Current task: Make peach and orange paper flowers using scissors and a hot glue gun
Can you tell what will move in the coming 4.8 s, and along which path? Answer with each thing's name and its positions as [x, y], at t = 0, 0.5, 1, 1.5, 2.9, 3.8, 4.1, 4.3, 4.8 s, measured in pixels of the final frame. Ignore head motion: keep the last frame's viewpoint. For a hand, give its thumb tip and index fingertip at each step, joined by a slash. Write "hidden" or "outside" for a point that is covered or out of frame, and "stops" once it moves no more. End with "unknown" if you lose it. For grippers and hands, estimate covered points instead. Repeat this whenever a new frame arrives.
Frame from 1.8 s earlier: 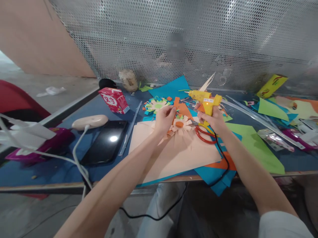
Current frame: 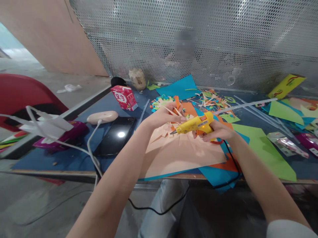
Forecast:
yellow hot glue gun: [197, 124] [219, 105] [261, 89] [259, 88] [207, 106] [209, 104] stops
orange paper strip: [177, 102] [166, 98] [202, 85] [222, 89] [187, 106] stops
forked peach paper scrap: [172, 112] [170, 106] [204, 93] hidden hidden hidden hidden hidden hidden
left hand: [186, 122]/[179, 114] [182, 108]/[171, 107] [209, 97]/[201, 93] [225, 97]/[221, 95] [188, 106]/[188, 107] stops
right hand: [202, 140]/[195, 136] [215, 125]/[212, 117] [243, 101]/[250, 100] [242, 99]/[246, 98] [205, 112]/[205, 117] [205, 111]/[208, 116] stops

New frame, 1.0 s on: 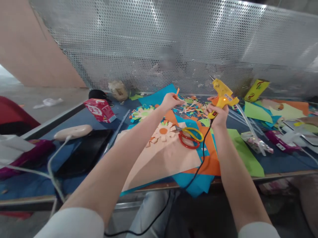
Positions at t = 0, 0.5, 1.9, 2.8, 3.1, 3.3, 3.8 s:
yellow hot glue gun: [223, 95] [221, 94] [181, 113] [183, 111] stops
orange paper strip: [177, 93] [199, 95] [164, 114] stops
left hand: [186, 104]/[177, 100] [202, 102]/[198, 101] [164, 114]/[165, 115] stops
right hand: [210, 106]/[217, 104] [209, 105]/[214, 103] [179, 119]/[181, 123] [179, 117]/[183, 122] stops

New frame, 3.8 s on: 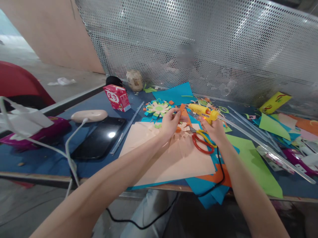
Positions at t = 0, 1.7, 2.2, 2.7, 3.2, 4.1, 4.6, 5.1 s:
peach paper flower with ribbon tails: [181, 129] [181, 129] [181, 129] [181, 129] [181, 129] [179, 134] [181, 124] [184, 122]
yellow hot glue gun: [205, 112] [207, 121] [207, 121] hidden hidden hidden hidden hidden
orange paper strip: [181, 111] [179, 111] [184, 117] [190, 125] [206, 121] [207, 117] [212, 114] [201, 121]
left hand: [180, 111]/[181, 112] [178, 111]/[178, 113] [185, 114]/[184, 113] [192, 118]/[187, 120] [184, 122]/[179, 125] [174, 127]/[173, 119] [175, 117]/[170, 108] [172, 117]/[169, 109]
right hand: [200, 118]/[202, 124] [208, 120]/[209, 124] [208, 118]/[209, 121] [193, 125]/[193, 122] [205, 115]/[205, 116] [203, 116]/[206, 117] [208, 113]/[208, 114] [194, 123]/[195, 122]

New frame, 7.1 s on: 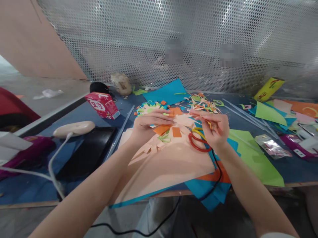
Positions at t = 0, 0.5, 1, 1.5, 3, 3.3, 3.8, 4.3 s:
orange paper strip: [201, 119] [202, 131] [202, 134] [202, 118] [202, 112] stops
left hand: [170, 129]/[173, 124] [168, 131]/[171, 123] [169, 124]/[169, 122] [174, 126]/[171, 124] [175, 126]/[173, 125] [176, 126]/[175, 124] [176, 126]/[174, 124] [178, 126]/[177, 122]
right hand: [201, 123]/[203, 120] [194, 132]/[194, 127] [189, 134]/[192, 126] [189, 121]/[192, 115] [183, 123]/[189, 120] [183, 123]/[189, 117] [184, 122]/[190, 118] [187, 119]/[191, 118]

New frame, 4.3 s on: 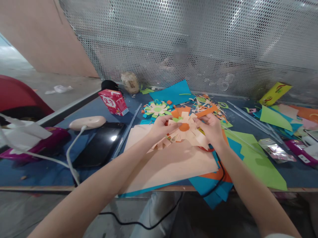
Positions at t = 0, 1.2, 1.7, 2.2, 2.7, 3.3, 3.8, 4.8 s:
peach paper flower with ribbon tails: [184, 127] [172, 112] [167, 108] [166, 107] [166, 108] [168, 109] [168, 109] [173, 119]
orange paper strip: [207, 112] [180, 87] [171, 86] [170, 84] [170, 84] [173, 85] [174, 85] [184, 122]
left hand: [185, 125]/[183, 121] [170, 111]/[160, 116] [164, 108]/[157, 112] [163, 108]/[156, 112] [163, 108]/[159, 108] [165, 109]/[159, 110] [166, 110]/[160, 110] [172, 119]/[170, 115]
right hand: [193, 119]/[196, 118] [203, 121]/[200, 116] [207, 124]/[199, 109] [205, 126]/[199, 106] [204, 124]/[199, 112] [224, 105]/[211, 120] [217, 104]/[196, 112] [199, 117]/[201, 106]

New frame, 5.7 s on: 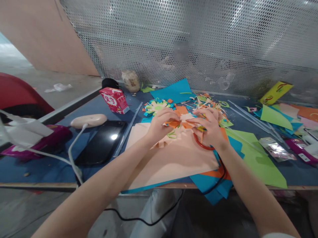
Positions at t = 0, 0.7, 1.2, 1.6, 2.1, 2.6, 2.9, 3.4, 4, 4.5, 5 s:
peach paper flower with ribbon tails: [182, 121] [169, 107] [161, 102] [152, 101] [159, 104] [161, 104] [162, 105] [163, 105] [166, 106] [167, 107] [175, 114]
orange paper strip: hidden [179, 102] [167, 81] [154, 76] [165, 81] [167, 79] [169, 80] [170, 81] [175, 81] [176, 83] [187, 88]
left hand: [177, 122]/[179, 123] [169, 109]/[163, 108] [157, 103]/[149, 103] [149, 100]/[141, 100] [157, 103]/[149, 103] [158, 103]/[150, 103] [160, 104]/[152, 103] [161, 104]/[153, 104] [163, 105]/[156, 105] [164, 106]/[157, 106] [174, 111]/[168, 107]
right hand: [192, 126]/[187, 122] [199, 118]/[205, 96] [199, 123]/[199, 101] [200, 124]/[201, 105] [200, 126]/[199, 102] [200, 126]/[198, 106] [202, 127]/[198, 107] [203, 127]/[194, 109] [213, 107]/[206, 116] [225, 104]/[201, 107] [196, 117]/[198, 107]

